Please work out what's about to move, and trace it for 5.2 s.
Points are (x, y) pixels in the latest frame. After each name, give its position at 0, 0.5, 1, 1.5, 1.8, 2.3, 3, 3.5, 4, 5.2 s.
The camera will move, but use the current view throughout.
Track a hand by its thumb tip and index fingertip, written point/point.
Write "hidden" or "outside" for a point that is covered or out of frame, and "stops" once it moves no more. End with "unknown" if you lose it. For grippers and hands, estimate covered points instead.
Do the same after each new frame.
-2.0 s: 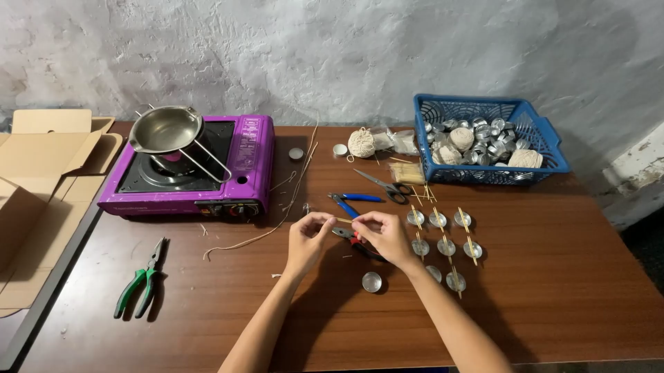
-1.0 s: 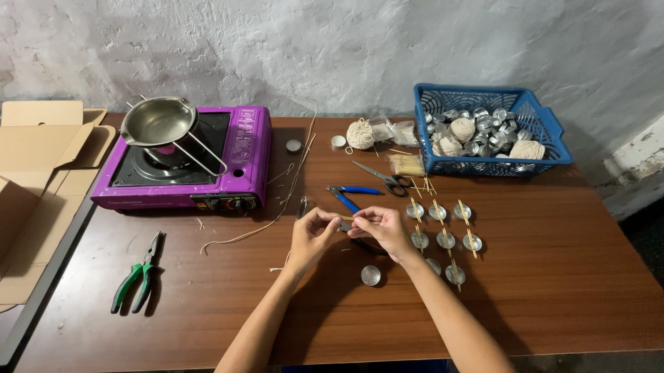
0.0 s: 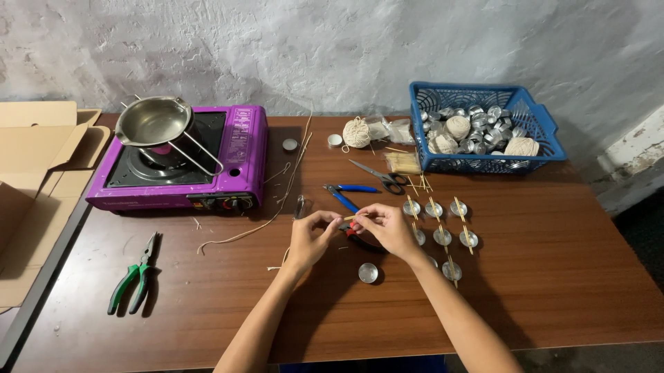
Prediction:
pair of wooden toothpicks: (350, 217) (376, 215) (365, 225) (365, 229) (363, 230) (362, 227) (355, 227) (356, 229) stops
small wick piece: (343, 248) (342, 246) (345, 224) (343, 223) (346, 224) (350, 222) (352, 227) (354, 229) stops
left hand: (341, 219)/(339, 218) (342, 250)/(338, 244) (345, 226)/(345, 223) (347, 227)/(334, 217) (350, 229)/(336, 216) (353, 228)/(339, 214) (360, 232)/(354, 224) (361, 233)/(356, 228) (358, 234)/(354, 227) (354, 227)/(352, 233)
right hand: (356, 218)/(354, 214) (381, 217)/(381, 215) (368, 228)/(373, 227) (363, 229)/(367, 228) (361, 233)/(362, 233) (361, 227)/(363, 228) (356, 230)/(360, 231) (356, 232)/(359, 231) (359, 234)/(363, 237) (358, 234)/(363, 236)

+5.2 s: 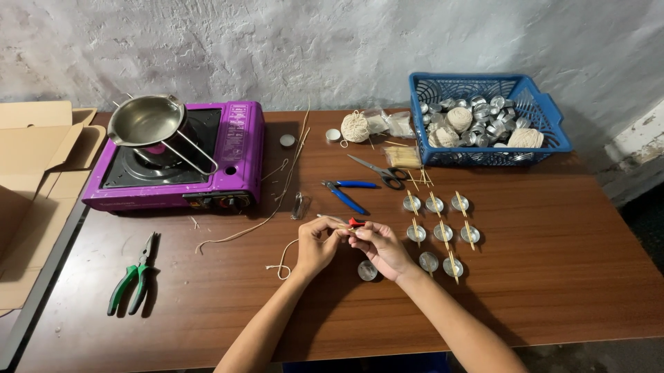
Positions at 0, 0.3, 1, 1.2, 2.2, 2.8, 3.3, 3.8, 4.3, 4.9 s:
pair of wooden toothpicks: (351, 230) (350, 231) (353, 229) (354, 230) (370, 273) (367, 274) (369, 277) (368, 274) (368, 275) (465, 268)
aluminium tealight cup: (367, 270) (367, 270) (367, 270) (367, 270) (367, 270) (367, 270) (367, 270) (367, 270) (368, 273) (466, 267)
left hand: (351, 225)/(348, 232) (351, 225)/(348, 232) (346, 224)/(343, 229) (348, 225)/(344, 231) (363, 259)/(366, 260) (356, 258)/(367, 263) (358, 260)/(366, 262) (354, 289)/(353, 257) (360, 286)/(356, 264) (364, 283)/(362, 262)
right hand: (356, 232)/(361, 234) (356, 231)/(358, 233) (361, 227)/(358, 225) (360, 230)/(358, 227) (374, 287)/(377, 281) (368, 287)/(374, 284) (372, 288)/(374, 282) (378, 290)/(373, 264) (375, 287)/(370, 266) (475, 283)/(470, 257)

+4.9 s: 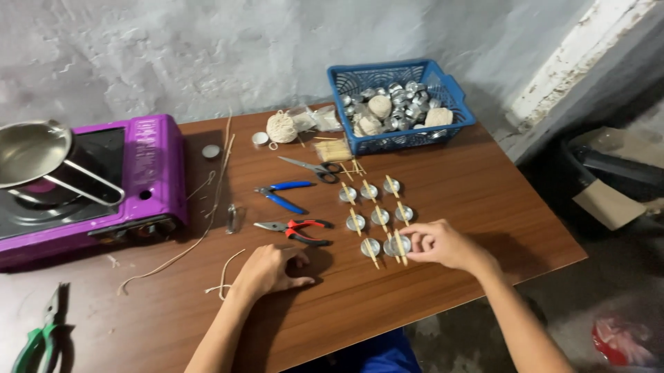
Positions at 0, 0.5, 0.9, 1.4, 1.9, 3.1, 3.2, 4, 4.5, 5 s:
pair of wooden toothpicks: (399, 247) (420, 244) (416, 243) stops
aluminium tealight cup: (399, 246) (419, 241) (415, 242) stops
aluminium tealight cup: hidden hidden hidden hidden hidden hidden hidden (410, 98) (311, 256) (297, 264)
short length of white string: (222, 283) (222, 283) (222, 283) (222, 283) (222, 283) (222, 283) (222, 283) (222, 283) (226, 285) (230, 268)
left hand: (309, 283)/(304, 262) (314, 264)/(310, 261) (314, 264)/(309, 260) (315, 263)/(309, 257) (313, 265)/(307, 259) (315, 255)/(305, 256) (315, 254)/(304, 256) (313, 247)/(302, 249) (231, 261)/(219, 252) (232, 225)/(230, 222)
right hand: (410, 259)/(402, 235) (429, 252)/(417, 234) (426, 253)/(415, 234) (428, 258)/(425, 238) (427, 262)/(425, 243) (430, 136)/(428, 136) (425, 115)/(419, 116) (405, 109)/(409, 106) (313, 275)/(310, 250) (325, 216)/(329, 205)

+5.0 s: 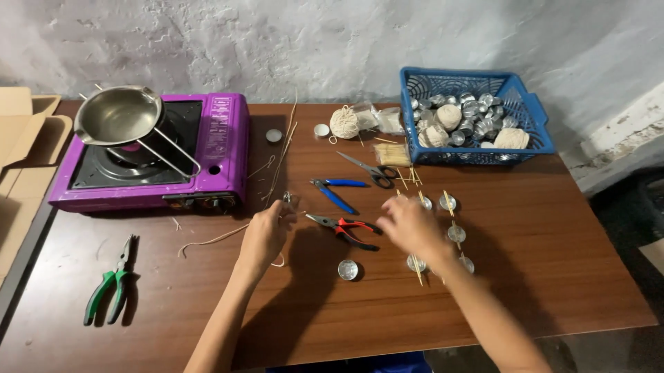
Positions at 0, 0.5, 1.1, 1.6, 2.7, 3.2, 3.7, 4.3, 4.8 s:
black-handled scissors: (372, 171) (370, 170) (363, 170) (348, 210) (322, 249) (315, 274) (351, 211) (360, 164) (355, 163)
short length of white string: (280, 257) (298, 203) (300, 202) (300, 203) (308, 216) hidden hidden hidden (259, 242)
left hand: (290, 218)/(289, 214) (299, 203)/(299, 202) (297, 205)/(295, 197) (294, 204)/(295, 207) (315, 229)/(313, 229) (309, 245)/(307, 252) (285, 230)/(280, 228) (313, 243)/(303, 240) (320, 248)/(315, 243)
right hand: (379, 225)/(385, 214) (380, 184)/(380, 172) (370, 185)/(372, 172) (351, 221)/(339, 215) (319, 265)/(327, 269) (318, 286)/(322, 291) (368, 229)/(369, 213) (372, 175)/(366, 170) (366, 176)/(363, 172)

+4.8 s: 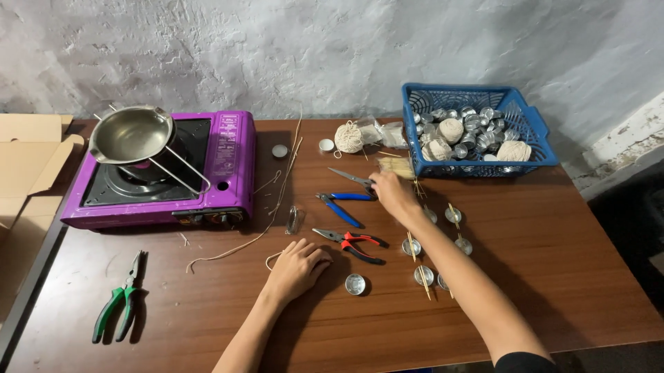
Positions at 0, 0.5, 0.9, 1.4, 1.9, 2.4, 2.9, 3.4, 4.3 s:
wooden toothpick: hidden hidden hidden hidden hidden hidden hidden (352, 207) (354, 227)
left hand: (329, 265)/(324, 260) (328, 266)/(323, 261) (328, 265)/(324, 261) (329, 266)/(324, 260) (329, 265)/(324, 260) (328, 265)/(325, 260) (328, 266)/(325, 261) (328, 239)/(323, 230) (358, 234)/(355, 229)
right hand: (372, 192)/(369, 188) (381, 165)/(381, 168) (381, 161)/(382, 164) (380, 157)/(381, 162) (380, 158)/(381, 164) (376, 158)/(378, 159) (363, 156)/(367, 154) (353, 191)/(351, 189) (358, 218)/(356, 214)

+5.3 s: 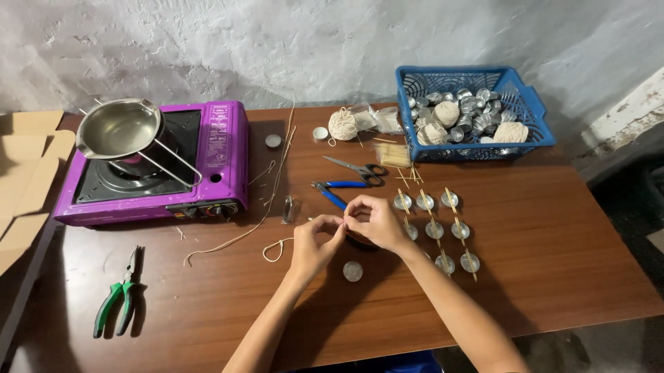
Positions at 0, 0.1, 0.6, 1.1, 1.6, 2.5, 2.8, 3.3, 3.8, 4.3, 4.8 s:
wooden toothpick: (345, 220) (345, 221) (329, 211) (321, 208) (323, 211) (324, 211) (324, 211) (324, 206) (339, 217) (344, 221) (317, 241)
wooden toothpick: hidden hidden hidden hidden hidden hidden hidden (334, 205) (341, 216) (345, 221) (318, 241)
left hand: (348, 227)/(347, 222) (347, 230)/(344, 225) (327, 222)/(327, 216) (320, 219)/(318, 213) (322, 220)/(320, 216) (323, 221)/(322, 218) (323, 221)/(322, 218) (326, 216)/(327, 209) (342, 224)/(341, 219) (348, 230)/(347, 223) (290, 219)/(277, 209)
right hand: (343, 221)/(344, 211) (343, 222)/(343, 214) (401, 165)/(405, 170) (374, 149)/(374, 152) (374, 146)/(376, 150) (372, 145)/(373, 151) (371, 144)/(374, 148) (336, 195)/(335, 193) (337, 215)/(336, 207) (339, 218)/(340, 219) (318, 246)/(320, 243)

